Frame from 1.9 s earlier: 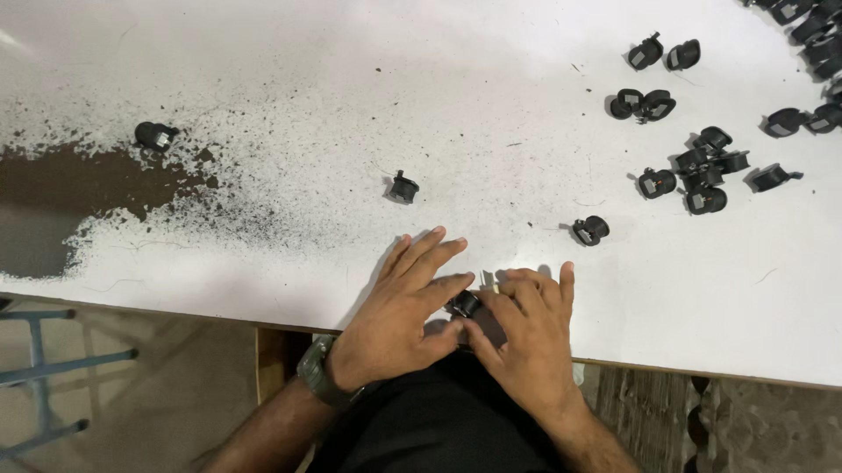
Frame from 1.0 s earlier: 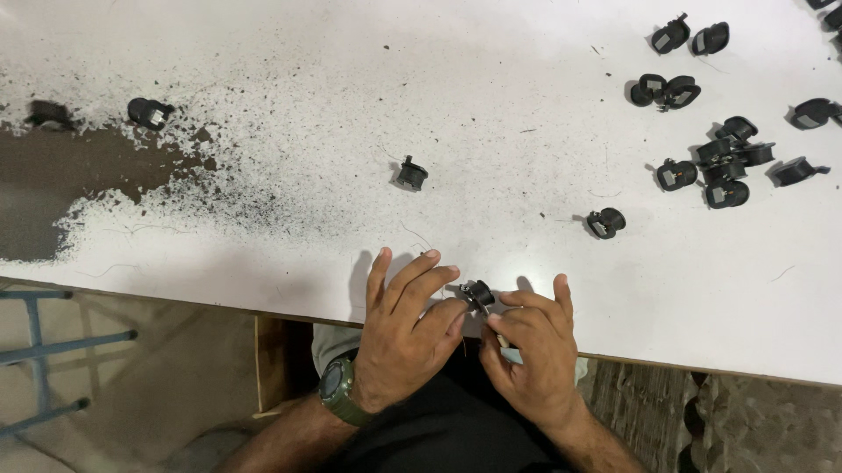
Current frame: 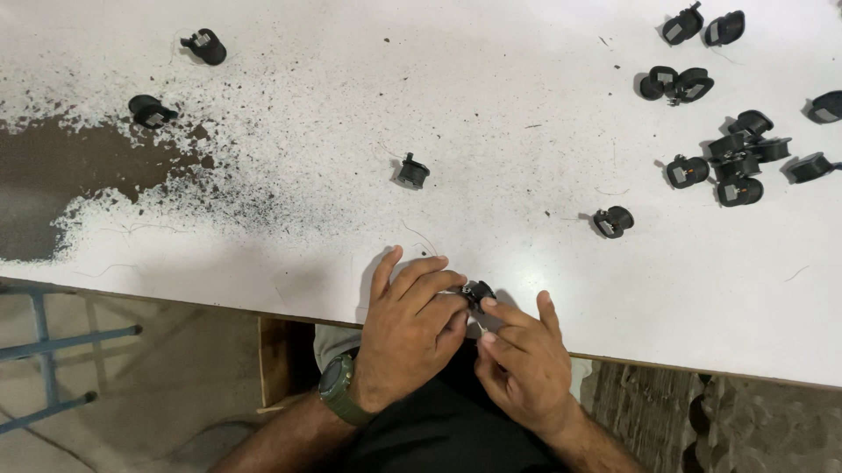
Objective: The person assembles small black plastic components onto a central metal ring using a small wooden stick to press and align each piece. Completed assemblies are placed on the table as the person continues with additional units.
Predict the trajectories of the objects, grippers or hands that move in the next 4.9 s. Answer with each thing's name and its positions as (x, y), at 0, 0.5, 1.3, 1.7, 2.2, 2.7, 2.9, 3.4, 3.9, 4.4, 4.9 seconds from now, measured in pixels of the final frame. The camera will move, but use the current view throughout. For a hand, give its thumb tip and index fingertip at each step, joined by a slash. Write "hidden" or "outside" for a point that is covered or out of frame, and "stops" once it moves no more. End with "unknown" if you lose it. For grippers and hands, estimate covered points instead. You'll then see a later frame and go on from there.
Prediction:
small blade tool with pale wooden handle: (482, 331) (493, 337) (515, 275) (516, 276) (508, 277) (507, 275) (526, 292) (499, 343) (559, 300) (527, 291) (506, 280)
small black plastic bobbin: (478, 294) (477, 295) (485, 299) (488, 301) (484, 300) (481, 301) (481, 301) (485, 305) (538, 264) (578, 263) (578, 263)
small black plastic bobbin: (413, 171) (413, 171) (413, 171) (413, 171) (413, 171) (413, 171) (413, 171) (413, 171) (413, 171) (465, 282) (474, 293)
left hand: (462, 313)/(461, 307) (458, 314)/(459, 308) (468, 314)/(474, 294) (471, 310)/(471, 308) (472, 320)/(477, 306) (463, 309)/(460, 305) (460, 313)/(453, 308) (466, 317)/(459, 315) (432, 189)/(388, 187) (460, 297)/(474, 270) (458, 319)/(460, 306)
right hand: (481, 336)/(486, 336) (484, 329)/(481, 322) (488, 320)/(499, 286) (486, 319)/(502, 289) (485, 328)/(497, 291) (480, 325)/(496, 289) (500, 324)/(510, 304) (484, 339)/(488, 328) (554, 309)/(566, 299) (525, 319)/(513, 298) (476, 320)/(495, 296)

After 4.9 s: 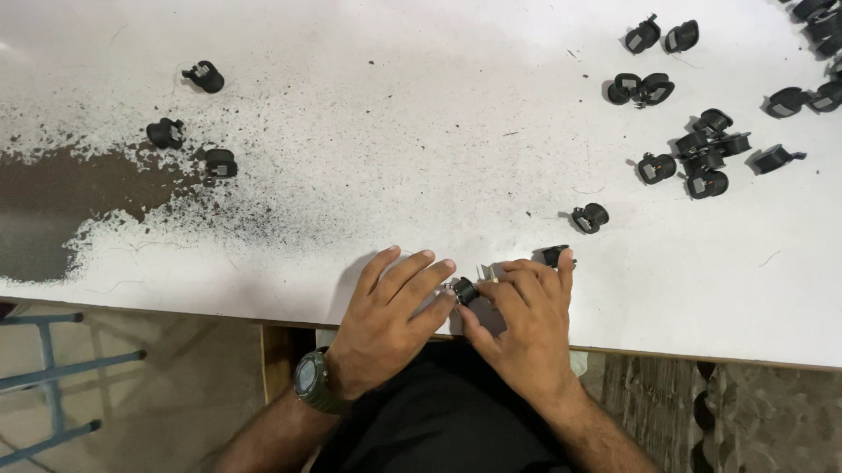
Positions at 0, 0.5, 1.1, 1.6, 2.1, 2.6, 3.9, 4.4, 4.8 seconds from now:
small blade tool with pale wooden handle: (488, 275) (478, 327) (476, 329) (477, 328) (478, 327) (477, 326) (462, 320) (467, 311) (486, 272)
right hand: (463, 313)/(478, 289) (468, 329)/(475, 314) (466, 324)/(470, 311) (465, 325)/(470, 310) (465, 324)/(472, 312) (466, 324)/(471, 312) (462, 329)/(463, 324) (472, 332)/(459, 322) (460, 313)/(474, 283)

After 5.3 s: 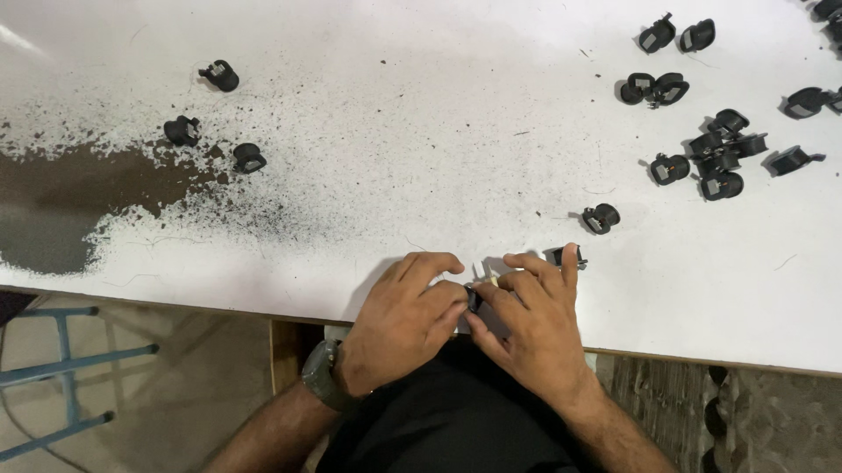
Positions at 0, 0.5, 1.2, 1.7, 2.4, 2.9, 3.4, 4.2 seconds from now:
small blade tool with pale wooden handle: (489, 276) (503, 294) (488, 327) (454, 278) (586, 233) (586, 243) (476, 273) (511, 272)
small black plastic bobbin: (566, 258) (566, 258) (566, 258) (566, 258) (687, 228) (726, 213) stops
small black plastic bobbin: (471, 297) (472, 298) (478, 295) (565, 214) (636, 154) (664, 111) stops
small black plastic bobbin: (601, 218) (601, 218) (601, 218) (601, 218) (647, 180) (659, 175) stops
small black plastic bobbin: (182, 131) (182, 131) (182, 131) hidden hidden (441, 208) (449, 199) (449, 199)
small black plastic bobbin: (221, 76) (221, 76) (221, 76) (221, 76) (477, 187) (486, 191) stops
small black plastic bobbin: (249, 158) (249, 158) (249, 158) (249, 158) (355, 200) (431, 231) (453, 288) (472, 294)
left hand: (459, 309)/(459, 296) (453, 313)/(441, 312) (462, 319)/(453, 314) (232, 91)/(187, 38) (488, 267)/(488, 205) (450, 248)/(423, 229) (452, 304)/(457, 259) (456, 316)/(457, 304)
right hand: (471, 322)/(478, 289) (489, 319)/(488, 305) (477, 327)/(481, 318) (448, 284)/(460, 268) (578, 241)/(588, 230) (583, 254)/(598, 237) (463, 325)/(459, 284) (479, 320)/(497, 289)

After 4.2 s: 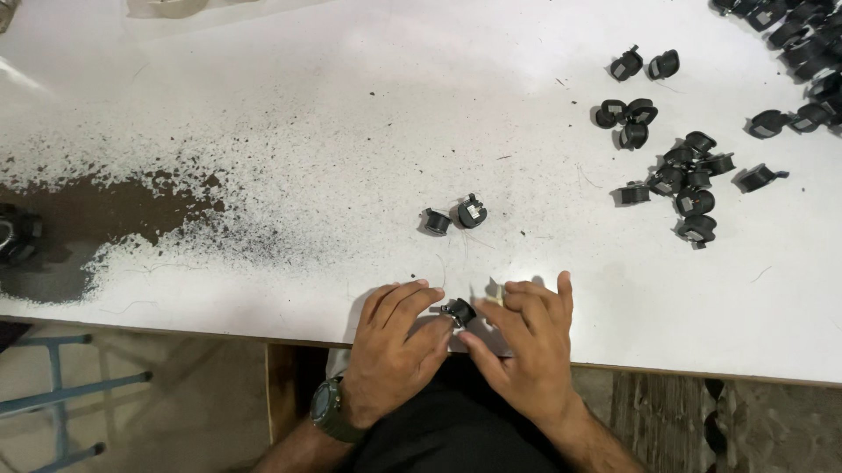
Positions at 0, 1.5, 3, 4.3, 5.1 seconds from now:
small blade tool with pale wooden handle: (495, 290) (466, 342) (481, 289) (482, 295) (478, 326)
right hand: (466, 338)/(482, 307) (462, 352)/(467, 347) (458, 332)/(469, 302) (461, 340)/(470, 311) (467, 350)/(468, 336)

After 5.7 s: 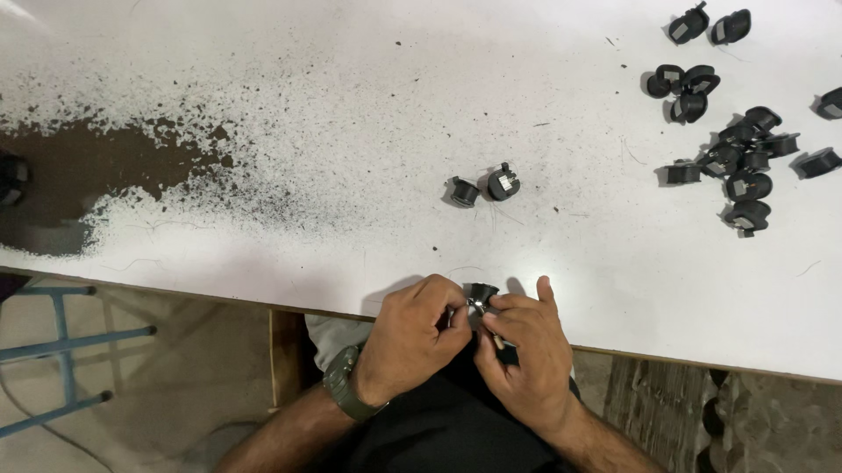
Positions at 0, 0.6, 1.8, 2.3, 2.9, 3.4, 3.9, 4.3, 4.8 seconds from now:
small blade tool with pale wooden handle: (493, 334) (571, 281) (501, 257) (540, 271) (543, 272) (542, 271) (543, 267) (528, 319) (524, 320)
small black plastic bobbin: (463, 192) (463, 192) (460, 275) (511, 279) (510, 283) (509, 284) (505, 281) stops
small black plastic bobbin: (480, 297) (572, 243) (607, 222) stops
left hand: (463, 316)/(456, 309) (475, 218)/(435, 201) (435, 282)/(443, 266) (495, 310)/(491, 297) (498, 314)/(483, 284) (503, 304)/(479, 282) (485, 313)/(480, 287) (490, 305)/(486, 284) (490, 303)/(491, 290)
right hand: (481, 332)/(489, 319) (565, 285)/(577, 273) (468, 302)/(481, 269) (513, 304)/(535, 287) (510, 305)/(537, 287) (509, 304)/(535, 289) (507, 305)/(535, 284) (520, 327)/(537, 310) (510, 320)/(520, 306)

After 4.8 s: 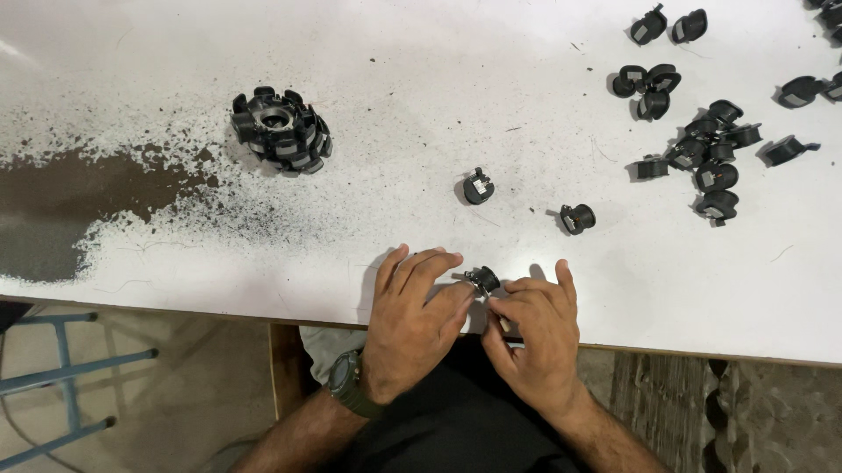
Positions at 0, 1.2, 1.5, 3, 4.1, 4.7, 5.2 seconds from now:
small blade tool with pale wooden handle: (500, 318) (499, 318) (500, 320) (506, 265) (508, 266) (494, 331) (545, 285)
small black plastic bobbin: (483, 280) (483, 280) (481, 280) (482, 287) (481, 293) (478, 294) (527, 259)
left hand: (466, 303)/(466, 290) (469, 296)/(466, 289) (464, 297)/(462, 292) (468, 297)/(466, 283) (455, 304)/(447, 301) (462, 313)/(451, 309) (472, 271)/(459, 241)
right hand: (488, 319)/(495, 304) (489, 314)/(493, 301) (490, 316)/(494, 304) (483, 309)/(494, 276) (484, 316)/(497, 282) (484, 333)/(489, 321) (538, 287)/(550, 274)

